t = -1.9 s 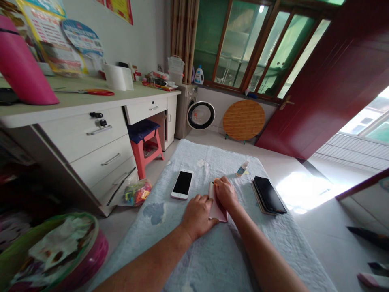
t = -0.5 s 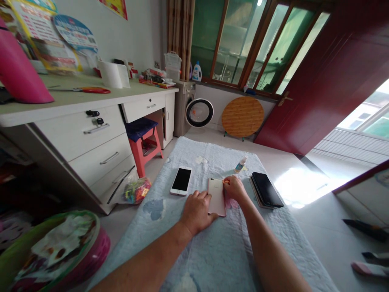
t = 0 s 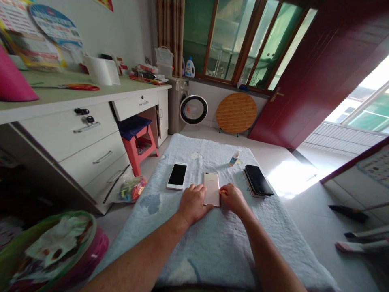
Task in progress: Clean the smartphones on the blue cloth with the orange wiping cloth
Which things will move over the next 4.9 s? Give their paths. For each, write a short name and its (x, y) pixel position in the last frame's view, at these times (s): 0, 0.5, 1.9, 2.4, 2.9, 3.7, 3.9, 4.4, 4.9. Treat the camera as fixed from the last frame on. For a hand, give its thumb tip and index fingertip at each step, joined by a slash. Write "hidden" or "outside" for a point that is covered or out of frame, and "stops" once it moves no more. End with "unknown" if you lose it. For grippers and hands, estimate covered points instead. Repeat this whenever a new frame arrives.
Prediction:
orange wiping cloth: (221, 192) (224, 205) hidden hidden hidden (206, 197) (205, 201) (218, 205) (211, 202)
left hand: (214, 206)/(207, 196) (214, 206)/(207, 196) (213, 206)/(208, 191) (212, 205)/(201, 176) (210, 204)/(202, 172) (202, 199)/(208, 178) (201, 200)/(211, 189) (198, 201)/(211, 193) (203, 208)/(210, 184)
right hand: (223, 193)/(219, 194) (226, 207)/(221, 210) (204, 174)/(202, 178) (201, 178)/(201, 181) (203, 196)/(200, 198) (206, 206)/(200, 211) (209, 208)/(201, 211) (220, 209)/(213, 212) (215, 206)/(207, 206)

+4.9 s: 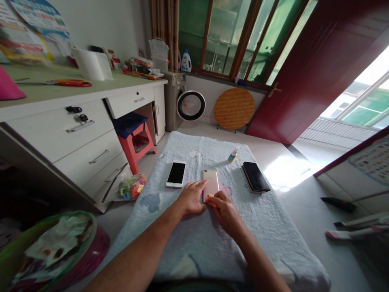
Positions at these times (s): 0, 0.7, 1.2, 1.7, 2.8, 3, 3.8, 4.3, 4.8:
orange wiping cloth: (210, 200) (210, 189) (207, 189) (207, 175) (215, 180) (214, 180) (206, 173) (211, 172) (205, 172)
left hand: (202, 206)/(209, 182) (208, 203)/(209, 179) (207, 203)/(207, 174) (208, 205)/(207, 173) (207, 205)/(210, 185) stops
right hand: (215, 204)/(207, 204) (212, 193)/(206, 194) (207, 191)/(203, 193) (207, 174)/(205, 178) (216, 182)/(210, 183) (216, 183)/(210, 184) (206, 172)/(203, 175) (213, 172)/(208, 175) (205, 174)/(202, 176)

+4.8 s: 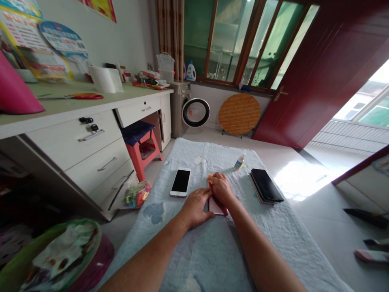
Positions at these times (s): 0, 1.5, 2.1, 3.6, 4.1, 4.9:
rose-gold smartphone with white front: (217, 199) (217, 196) (218, 196) (219, 193) (211, 192) (216, 194)
orange wiping cloth: (210, 179) (221, 203) (238, 190) (246, 197) stops
left hand: (215, 216)/(217, 192) (213, 215)/(214, 196) (212, 200)/(212, 190) (216, 198)/(214, 188) (213, 190)/(214, 189) (210, 196)/(211, 186)
right hand: (211, 182)/(208, 184) (226, 205)/(219, 208) (240, 195)/(233, 189) (223, 194)/(224, 185) (214, 205)/(207, 191) (214, 202)/(220, 187)

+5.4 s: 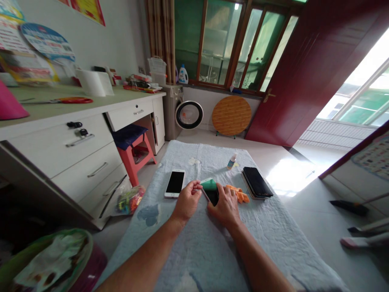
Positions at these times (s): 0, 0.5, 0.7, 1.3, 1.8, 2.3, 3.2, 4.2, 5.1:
rose-gold smartphone with white front: (211, 192) (243, 174) (258, 173) (256, 178) stops
orange wiping cloth: (238, 194) (238, 194) (238, 194) (238, 194) (238, 194) (238, 194) (231, 189) (230, 190) (224, 187)
white smartphone with black screen: (175, 183) (175, 183) (175, 183) (175, 183) (175, 183) (176, 181) (175, 183) (175, 182) (205, 196)
left hand: (200, 191)/(201, 182) (201, 192)/(201, 182) (202, 192)/(202, 182) (202, 192)/(202, 183) (202, 192)/(203, 183) (191, 183)/(191, 172) (181, 187)/(172, 174) (179, 187)/(170, 171) (206, 206)/(202, 186)
right hand: (212, 201)/(215, 185) (241, 181)/(248, 168) (255, 177)/(264, 168) (253, 181)/(261, 173) (252, 182)/(262, 174) (253, 182)/(261, 175) (233, 190)/(232, 184) (230, 193)/(230, 192) (228, 191)/(224, 189)

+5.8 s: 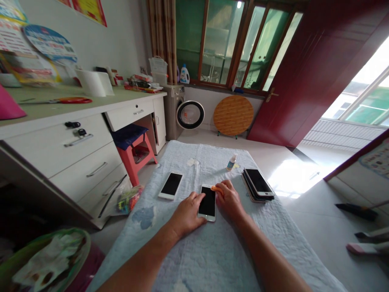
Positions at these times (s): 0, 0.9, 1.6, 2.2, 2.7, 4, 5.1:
orange wiping cloth: (215, 188) (213, 209) (209, 185) (215, 185) (205, 186) (209, 191) (210, 210)
right hand: (218, 191)/(213, 190) (215, 210)/(209, 215) (208, 184)/(207, 190) (215, 184)/(212, 186) (204, 187)/(203, 192) (209, 194)/(207, 199) (211, 213)/(210, 220)

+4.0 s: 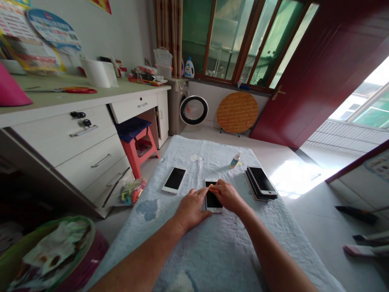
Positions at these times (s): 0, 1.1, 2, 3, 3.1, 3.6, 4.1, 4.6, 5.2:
orange wiping cloth: (211, 187) (213, 206) (219, 194) (224, 196) (225, 201) (225, 214) (219, 192) (220, 178) (207, 175)
right hand: (212, 190)/(210, 195) (214, 209)/(213, 216) (220, 196)/(216, 199) (224, 197)/(222, 204) (224, 201)/(222, 208) (224, 213)/(222, 221) (221, 193)/(216, 196) (221, 179)/(216, 178) (209, 175)/(204, 175)

